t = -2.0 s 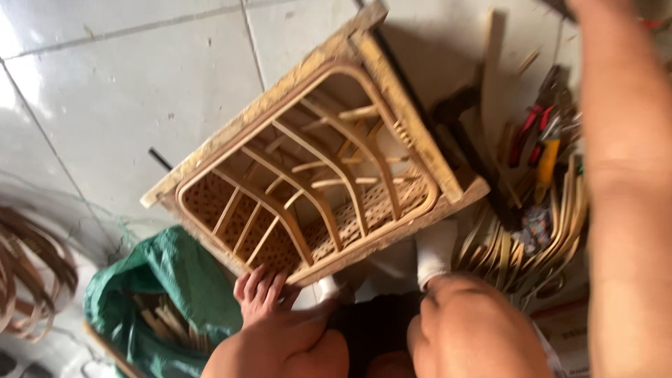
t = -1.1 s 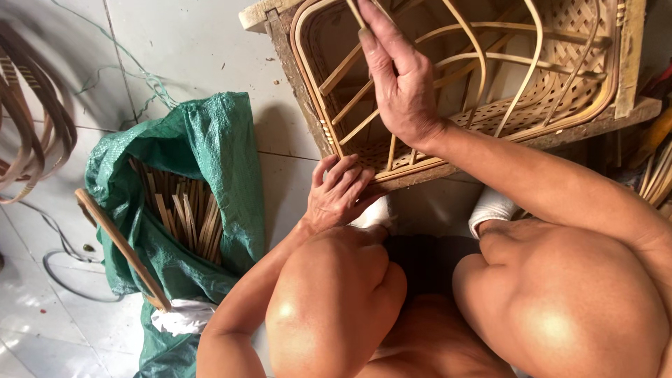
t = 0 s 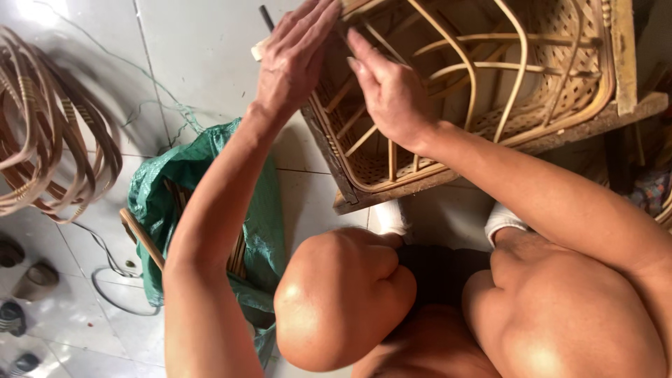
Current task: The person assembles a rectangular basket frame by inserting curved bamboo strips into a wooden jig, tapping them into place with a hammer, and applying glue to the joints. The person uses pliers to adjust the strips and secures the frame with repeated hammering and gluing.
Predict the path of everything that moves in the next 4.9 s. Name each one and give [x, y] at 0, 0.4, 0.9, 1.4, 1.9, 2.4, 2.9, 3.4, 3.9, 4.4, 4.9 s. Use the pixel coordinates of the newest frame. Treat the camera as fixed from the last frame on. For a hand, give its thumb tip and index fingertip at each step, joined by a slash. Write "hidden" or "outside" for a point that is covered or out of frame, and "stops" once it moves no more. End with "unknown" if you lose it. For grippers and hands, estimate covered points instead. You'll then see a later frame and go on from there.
wooden jig with bamboo basket: [457, 73] [454, 80] [399, 92] [410, 77] [415, 51] [416, 50] [406, 43] [403, 40] [415, 46] stops
dark ball-peen hammer: [561, 122] [561, 122] [561, 122] [561, 122] outside [486, 180] [513, 110] [494, 127] [454, 183] [459, 182] [377, 174]
left hand: [329, 35]/outside [317, 53]/[341, 23] [337, 205]/[336, 181] [361, 218]/[376, 186] [357, 178]/[379, 160] [350, 179]/[374, 155] [355, 173]/[333, 141] [358, 172]/[336, 151] [284, 152]/[289, 137] [284, 154]/[294, 139] [270, 161]/[295, 141]
right hand: [357, 63]/[352, 28] [348, 77]/[342, 55] outside [570, 136]/[588, 122] [669, 168]/[668, 164] [469, 196]/[453, 165] [470, 91]/[469, 120] [411, 108]/[422, 136] [416, 190]/[400, 162] [427, 192]/[404, 166] [337, 188]/[330, 167]

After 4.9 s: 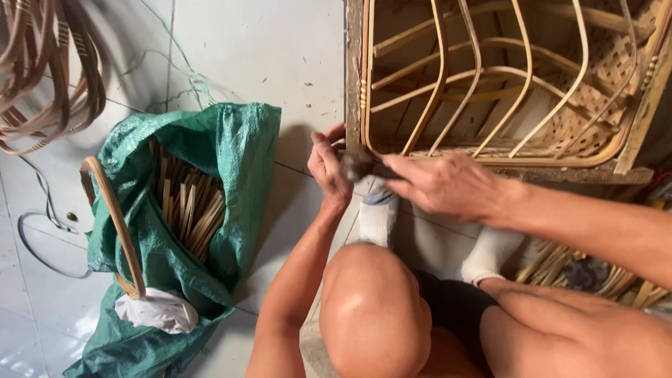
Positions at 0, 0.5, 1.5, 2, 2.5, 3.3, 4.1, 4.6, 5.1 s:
wooden jig with bamboo basket: [506, 73] [501, 67] [513, 60] [514, 59] [492, 63] [498, 49] [507, 47] [512, 51] [540, 55]
dark ball-peen hammer: [420, 181] [438, 101] outside [418, 26] [556, 50] [608, 40] outside outside outside
left hand: [316, 134]/[342, 122] [339, 124]/[333, 109] [376, 66]/[335, 24] [392, 85]/[342, 38] [371, 124]/[337, 64] [374, 91]/[347, 43] outside outside outside
right hand: [396, 183]/[394, 159] [418, 95]/[411, 81] outside [393, 25]/[390, 12] [540, 45]/[528, 30] [585, 26]/[567, 28] outside outside outside

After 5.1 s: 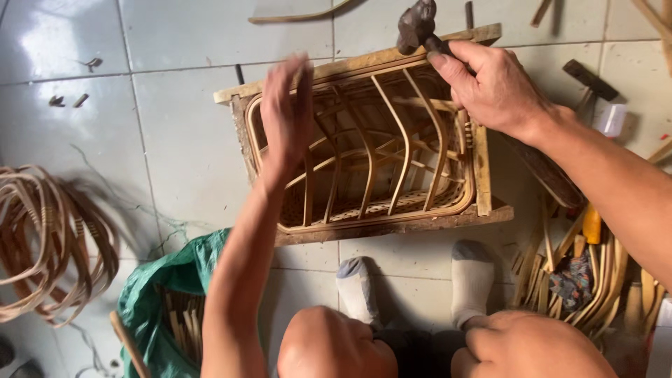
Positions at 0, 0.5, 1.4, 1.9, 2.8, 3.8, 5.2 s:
wooden jig with bamboo basket: [362, 145] [365, 139] [336, 119] [340, 133] [341, 126] [338, 135] [318, 125]
dark ball-peen hammer: [481, 92] [441, 31] [504, 186] [406, 220] [396, 172] [487, 195] [491, 169]
left hand: [308, 81]/[304, 74] [309, 223]/[321, 235] [305, 210]/[292, 183] [326, 246]/[281, 210] [312, 251]/[281, 219] [331, 252]/[317, 230] [303, 239]/[326, 257]
right hand: [437, 55]/[444, 73] [410, 32]/[428, 26] [469, 168]/[475, 168] [380, 224]/[373, 202] [353, 158]/[357, 154] [464, 186]/[463, 176] [485, 161]/[485, 148]

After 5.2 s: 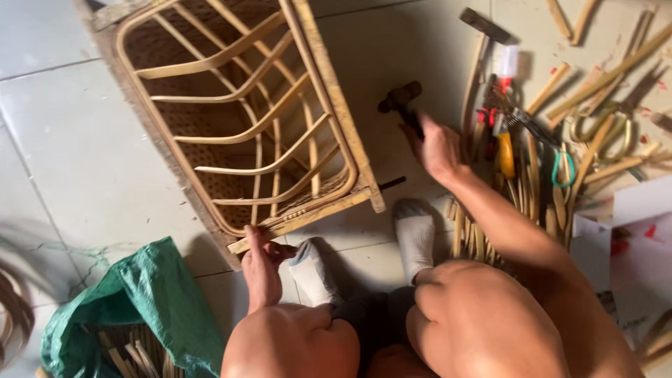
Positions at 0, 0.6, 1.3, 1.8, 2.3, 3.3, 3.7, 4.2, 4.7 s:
wooden jig with bamboo basket: [239, 110] [231, 103] [234, 95] [231, 94] [233, 100] [273, 123] [262, 119] [243, 123] [243, 124]
dark ball-peen hammer: [420, 128] [425, 144] stops
red-handled pliers: [487, 107] [487, 107] [487, 107] [487, 107] [493, 110] [426, 133] [236, 229] [202, 227] [203, 222]
white glue bottle with red cap: [507, 65] [507, 65] [543, 52] [579, 44] [620, 36] hidden hidden hidden hidden
left hand: [247, 230]/[276, 244] [242, 228]/[268, 241] [241, 228]/[263, 250] [241, 226]/[262, 247] [243, 228]/[263, 255] [257, 226]/[281, 244] [255, 223]/[277, 233] [248, 217]/[271, 229] [248, 215]/[268, 216]
right hand: [412, 121]/[410, 107] [490, 148]/[534, 114] [535, 55]/[540, 59] unknown

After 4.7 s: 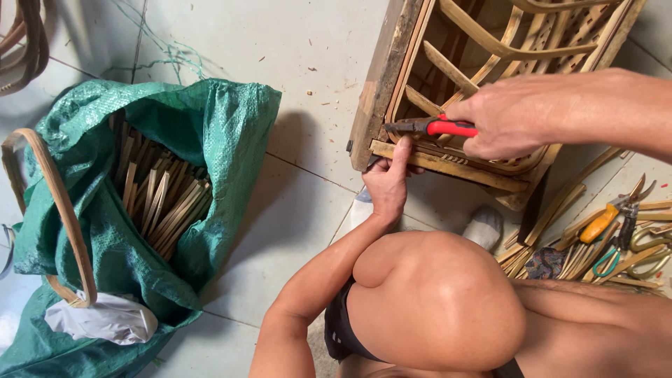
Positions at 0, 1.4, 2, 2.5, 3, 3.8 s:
wooden jig with bamboo basket: [502, 58] [494, 71] [511, 86] [519, 77] [506, 78] [488, 73]
red-handled pliers: [439, 127] [433, 134] [639, 169] [567, 225] [620, 181] [589, 150]
left hand: [406, 141]/[413, 154] [414, 148]/[415, 159] [416, 183]/[425, 159] [424, 163]/[460, 152] [448, 191]/[498, 181] [453, 185]/[504, 175]
right hand: [476, 144]/[463, 129] [480, 142]/[480, 123] [621, 206]/[640, 195] [562, 248]/[570, 247] [649, 213]/[645, 182] [625, 167]/[628, 155]

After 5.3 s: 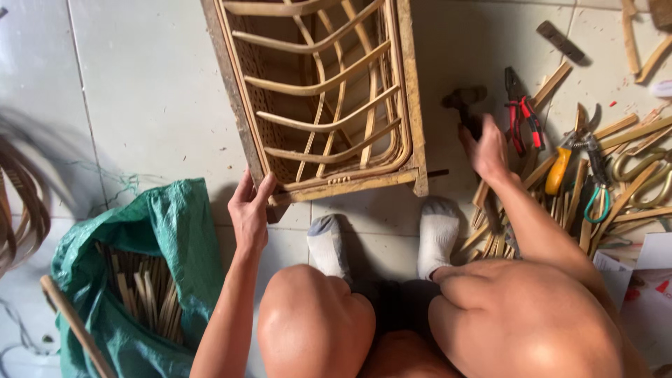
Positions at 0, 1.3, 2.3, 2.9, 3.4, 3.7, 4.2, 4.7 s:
wooden jig with bamboo basket: [318, 82] [320, 73] [317, 65] [319, 69] [320, 65] [315, 77] [320, 69] [331, 64]
dark ball-peen hammer: [478, 142] [458, 7] outside outside outside outside [251, 16] [287, 111]
left hand: [269, 179]/[258, 160] [264, 166]/[254, 147] [263, 160]/[255, 143] [258, 157]/[252, 143] [256, 157]/[249, 141] [255, 156]/[248, 140] [254, 155]/[247, 136] [248, 165]/[252, 149]
right hand: [466, 127]/[476, 119] outside outside outside outside outside outside/[227, 4] [265, 117]/[254, 93]

